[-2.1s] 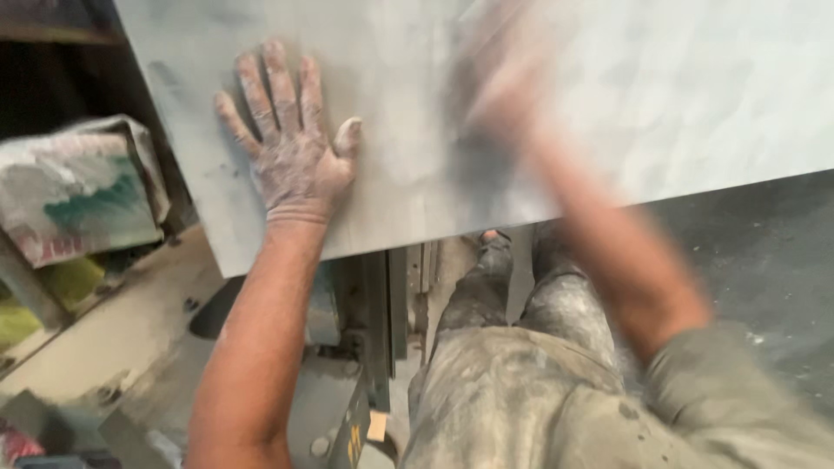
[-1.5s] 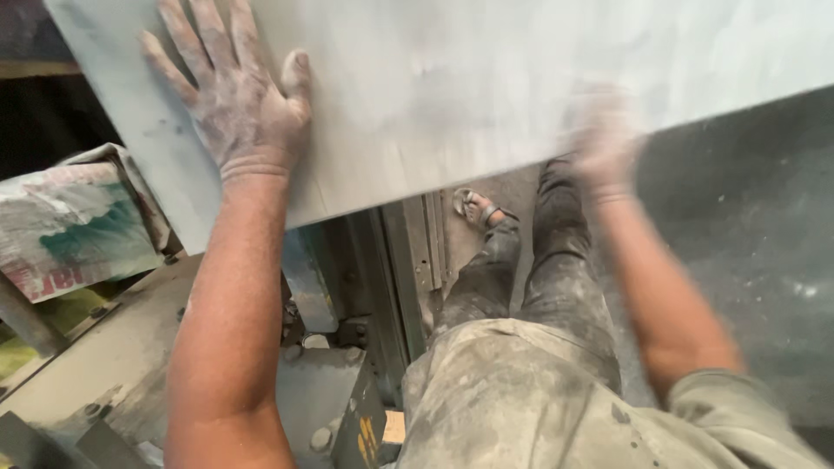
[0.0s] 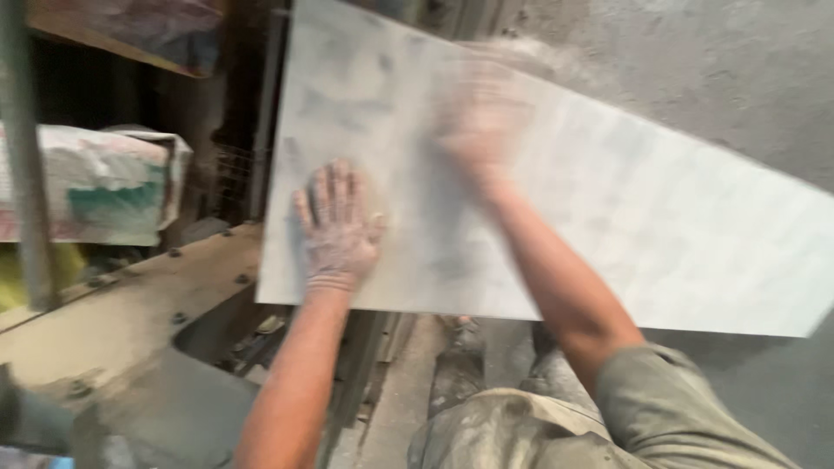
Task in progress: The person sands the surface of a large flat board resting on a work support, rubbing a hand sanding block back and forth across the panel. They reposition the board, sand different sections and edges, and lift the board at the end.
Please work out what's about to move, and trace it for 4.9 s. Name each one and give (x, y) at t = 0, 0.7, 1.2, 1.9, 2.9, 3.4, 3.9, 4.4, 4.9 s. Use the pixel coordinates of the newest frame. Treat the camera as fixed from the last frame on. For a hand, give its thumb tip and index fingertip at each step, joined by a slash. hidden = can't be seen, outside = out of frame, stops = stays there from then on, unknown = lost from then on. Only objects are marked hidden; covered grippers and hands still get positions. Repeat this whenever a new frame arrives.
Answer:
dark sandpaper pad: (482, 91) (473, 66) (481, 72) outside (339, 50) (333, 148) (329, 217) (347, 122) (377, 255)
left hand: (379, 216)/(353, 170) (386, 208)/(363, 164) (389, 203)/(368, 161) (394, 204)/(380, 162) (341, 273)/(313, 261) (325, 273)/(316, 265) (335, 264)/(319, 256) (336, 257)/(326, 252) (336, 254)/(327, 252)
right hand: (505, 117)/(529, 80) (449, 90)/(433, 67) (432, 69)/(423, 28) (308, 57)/(286, 9) (332, 126)/(304, 91) (337, 96)/(304, 59) (347, 206)/(312, 185) (349, 149)/(323, 109) (389, 278)/(361, 256)

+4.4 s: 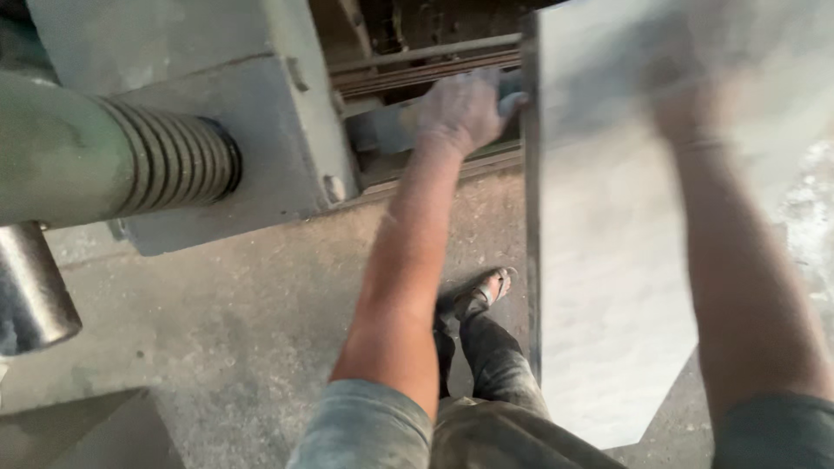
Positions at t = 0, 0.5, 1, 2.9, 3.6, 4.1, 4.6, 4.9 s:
dark sandpaper pad: (691, 33) (560, 143) (581, 62) (548, 307) (549, 420) (543, 349) (537, 275) (533, 229)
left hand: (524, 99)/(492, 84) (524, 97)/(496, 85) (521, 96)/(500, 75) (542, 254)/(488, 210) (560, 433)/(566, 410) unknown
right hand: (650, 50)/outside (529, 169)/(548, 127) (540, 126)/(558, 84) (539, 316)/(529, 290) (551, 427)/(545, 384) unknown

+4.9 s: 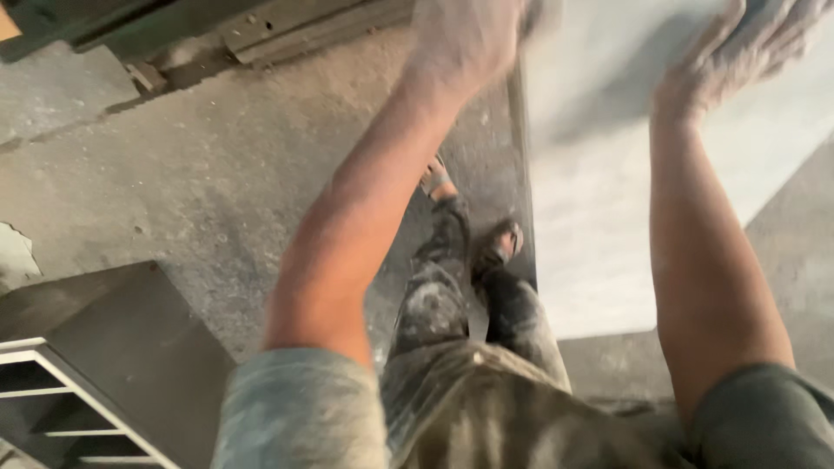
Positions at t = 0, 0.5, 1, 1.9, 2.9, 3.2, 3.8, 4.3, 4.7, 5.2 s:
dark sandpaper pad: (524, 20) (535, 140) (540, 66) (571, 57) outside (630, 18) outside outside outside outside
left hand: (520, 69)/(562, 7) (535, 155)/(574, 110) (552, 61)/outside (590, 52)/outside outside (649, 12)/outside outside outside outside outside
right hand: outside (741, 2)/outside (710, 17)/outside (696, 20)/outside (681, 31)/outside (683, 24)/outside outside outside (831, 2)/outside outside

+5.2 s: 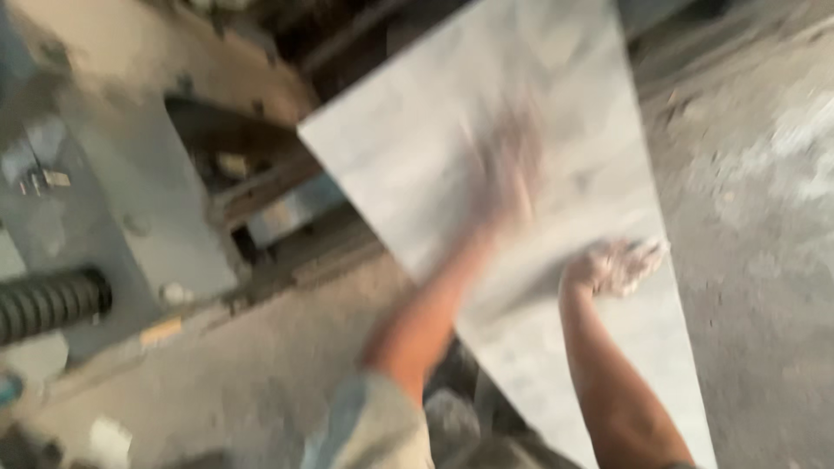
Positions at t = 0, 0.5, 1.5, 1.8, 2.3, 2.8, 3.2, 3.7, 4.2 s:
dark sandpaper pad: (511, 137) (553, 221) (621, 129) (624, 149) outside outside (464, 34) (347, 197) (373, 176)
left hand: (536, 193)/(541, 158) (557, 231)/(579, 197) (617, 169)/(649, 116) (611, 163)/(635, 107) (608, 9)/outside (544, 40)/outside (502, 70)/(472, 18) (371, 188)/(328, 168) (377, 141)/(336, 133)
right hand: (627, 238)/(656, 241) (627, 241)/(654, 238) (620, 243)/(653, 240) (616, 244)/(648, 242) (618, 240)/(652, 243) (627, 237)/(660, 242) (634, 235)/(668, 238) (638, 225)/(669, 229) (640, 228)/(672, 232)

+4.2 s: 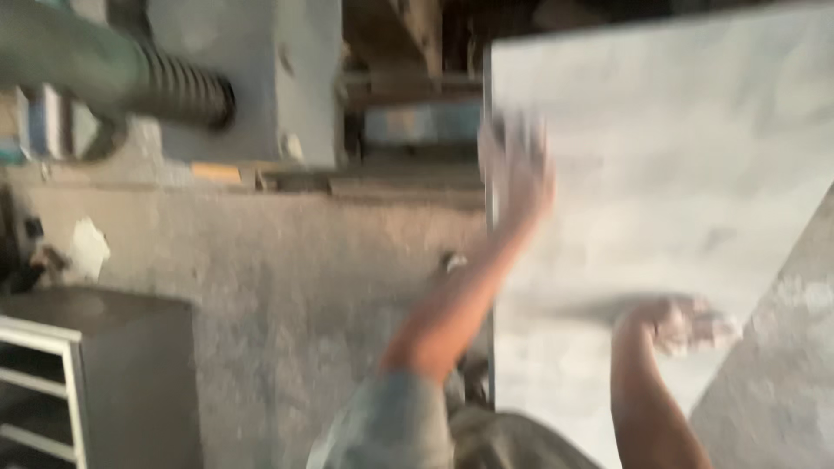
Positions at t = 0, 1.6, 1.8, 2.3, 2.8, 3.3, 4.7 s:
dark sandpaper pad: (516, 137) (478, 459) (500, 438) (571, 413) (500, 331) (497, 340) (497, 366)
left hand: (542, 104)/(506, 75) (488, 455)/(487, 447) (488, 433)/(483, 422) (552, 430)/(549, 419) (598, 224)/(594, 201) (614, 245)/(654, 212) (607, 245)/(646, 210)

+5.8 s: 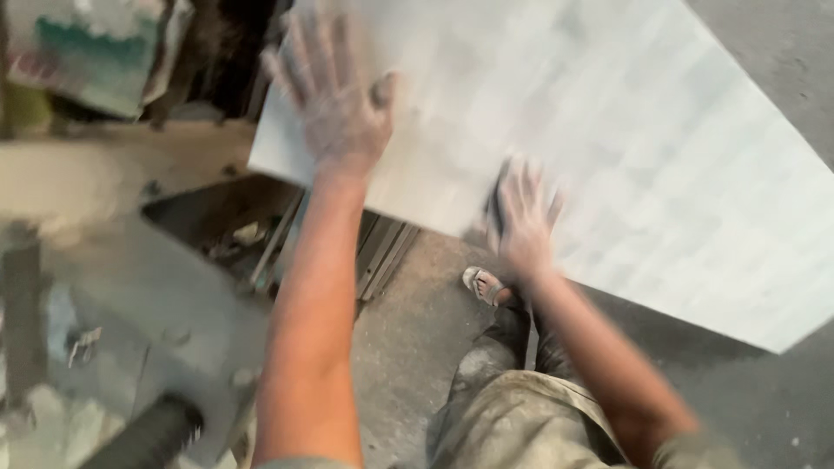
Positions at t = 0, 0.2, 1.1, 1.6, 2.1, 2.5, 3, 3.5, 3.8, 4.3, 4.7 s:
dark sandpaper pad: (511, 193) (511, 165) outside outside outside outside outside outside outside outside (677, 74)
left hand: (413, 59)/(374, 0) (395, 72)/(352, 24) (393, 86)/(320, 21) (400, 70)/(326, 8) (403, 64)/(342, 13) (407, 65)/(348, 12) (409, 62)/(347, 11) (412, 60)/(347, 5) (414, 70)/(353, 17) (395, 73)/(331, 22) (387, 67)/(325, 16)
right hand: (494, 182)/(522, 137) (566, 31)/outside (462, 45)/outside outside (459, 30)/outside outside (467, 4)/outside outside outside outside (614, 77)/(646, 42)

